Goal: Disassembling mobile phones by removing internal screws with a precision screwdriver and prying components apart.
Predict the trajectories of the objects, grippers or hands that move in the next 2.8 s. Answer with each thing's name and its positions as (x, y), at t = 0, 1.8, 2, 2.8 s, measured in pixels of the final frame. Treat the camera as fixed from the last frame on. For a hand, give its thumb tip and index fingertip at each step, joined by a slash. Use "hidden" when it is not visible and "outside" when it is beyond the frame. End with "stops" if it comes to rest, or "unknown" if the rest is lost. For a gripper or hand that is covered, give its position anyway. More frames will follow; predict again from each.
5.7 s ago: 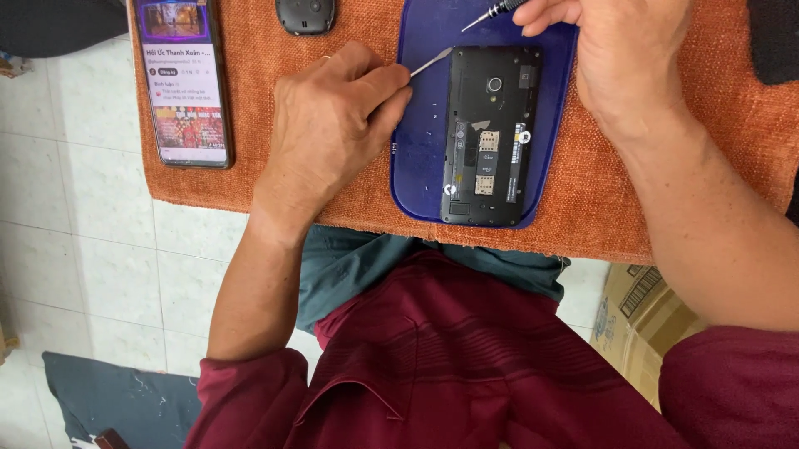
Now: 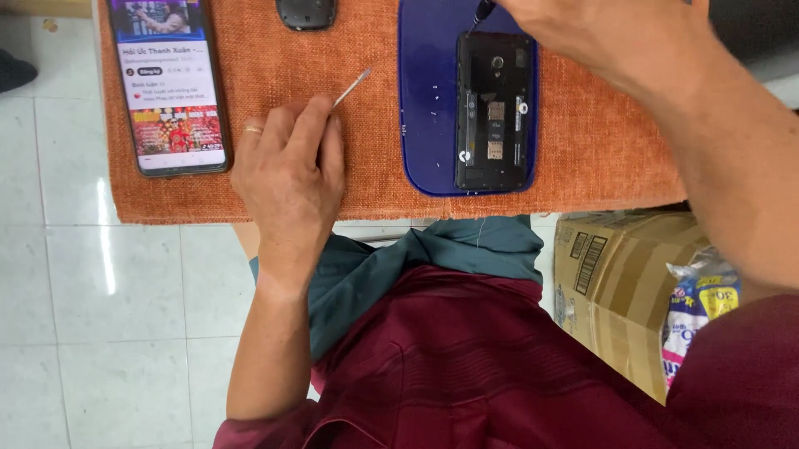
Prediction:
blue-handled flat screwdriver: (335, 105) (328, 121) (323, 124) (335, 119)
left hand: (329, 108)/(329, 97) (327, 127)/(322, 126) (321, 127)/(316, 132) (331, 121)/(336, 116)

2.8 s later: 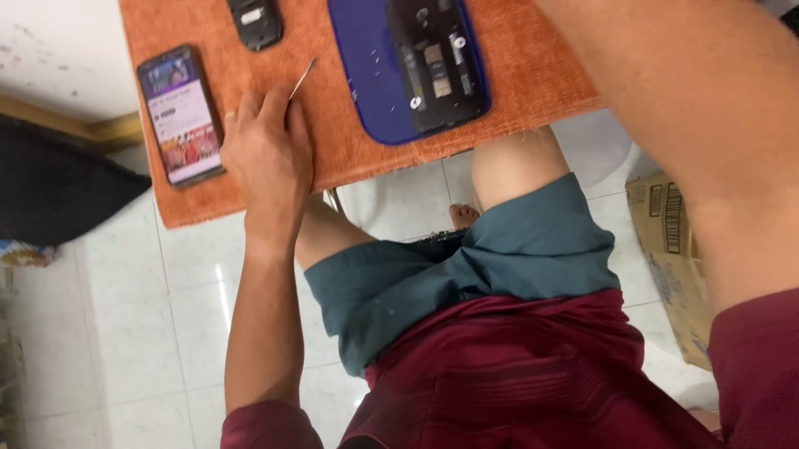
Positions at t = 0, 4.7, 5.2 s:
black precision screwdriver: hidden (520, 54) (517, 83)
blue-handled flat screwdriver: (291, 97) (277, 138) hidden
left hand: (287, 100)/(291, 95) (277, 118)/(274, 158) (282, 123)/(270, 164)

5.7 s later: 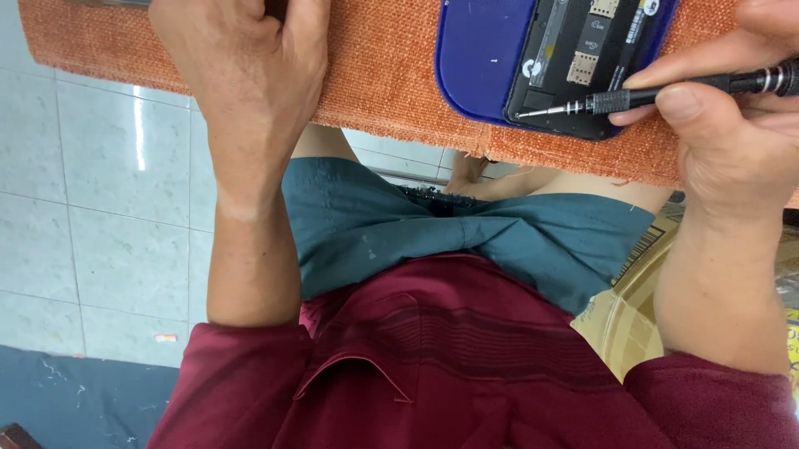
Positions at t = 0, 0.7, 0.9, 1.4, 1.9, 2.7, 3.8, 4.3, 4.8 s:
blue-handled flat screwdriver: hidden hidden hidden (424, 135) (471, 141) (466, 142) (462, 144) stops
right hand: (668, 85)/(739, 7) (661, 87)/(728, 15) (661, 82)/(726, 14) (653, 83)/(724, 16) (639, 87)/(721, 31) (635, 90)/(712, 35) (639, 96)/(717, 34) stops

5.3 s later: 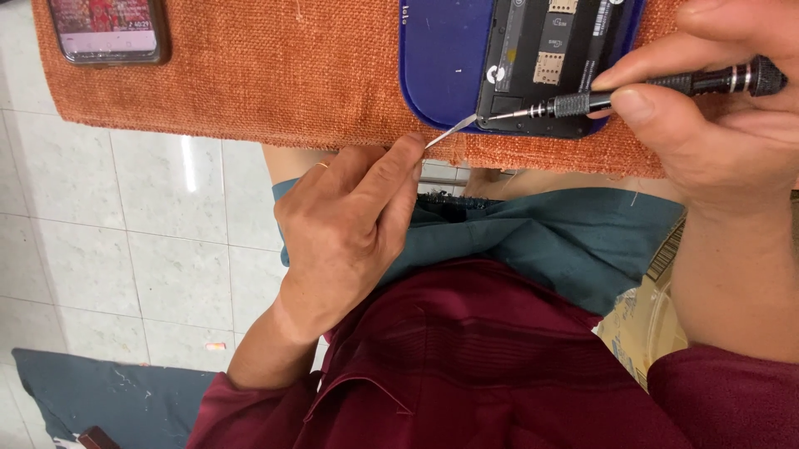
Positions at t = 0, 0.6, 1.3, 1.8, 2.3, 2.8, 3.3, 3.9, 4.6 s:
black precision screwdriver: (637, 89) (637, 94) (669, 93) (664, 95) (642, 121) (625, 124) (622, 122) (631, 120) (625, 89)
blue-handled flat screwdriver: (424, 148) (415, 142) (427, 141) (434, 138) (436, 136) (438, 136) (437, 135) (428, 141) (431, 152)
left hand: (412, 156)/(414, 138) (406, 149)/(409, 131) (411, 137)/(418, 135) (410, 128)/(420, 134) (409, 130)/(428, 129) (399, 127)/(426, 132) (404, 127)/(427, 130) (417, 147)/(420, 135) (424, 166)/(432, 141)
right hand: (622, 82)/(692, 12) (614, 93)/(672, 18) (705, 68)/(656, 70) (705, 65)/(659, 71) (638, 129)/(658, 86) (600, 127)/(685, 54) (599, 120)/(683, 53) (618, 119)/(700, 45) (641, 53)/(627, 67)

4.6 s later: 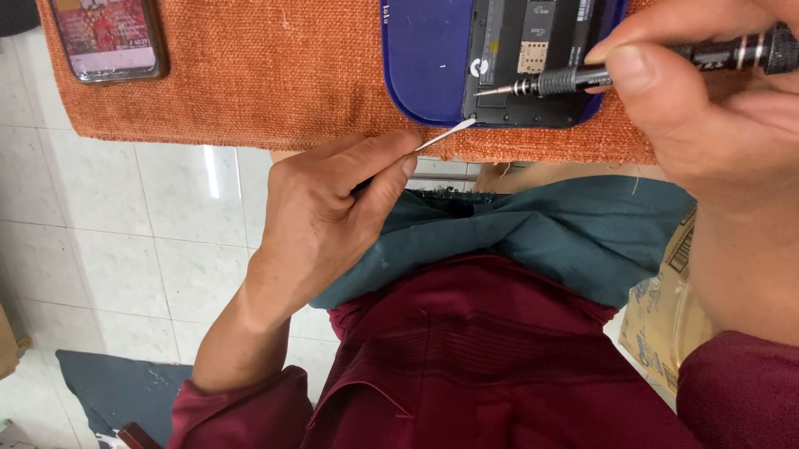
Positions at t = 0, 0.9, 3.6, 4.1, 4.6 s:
black precision screwdriver: (612, 74) (626, 97) hidden hidden hidden
blue-handled flat screwdriver: (415, 150) (413, 150) (325, 115) (243, 30) (243, 42)
left hand: (408, 163)/(415, 138) (407, 162)/(414, 138) (326, 126)/(332, 106) outside/(244, 74) outside/(211, 77)
right hand: (624, 35)/(613, 50) (592, 86)/(656, 6) unknown

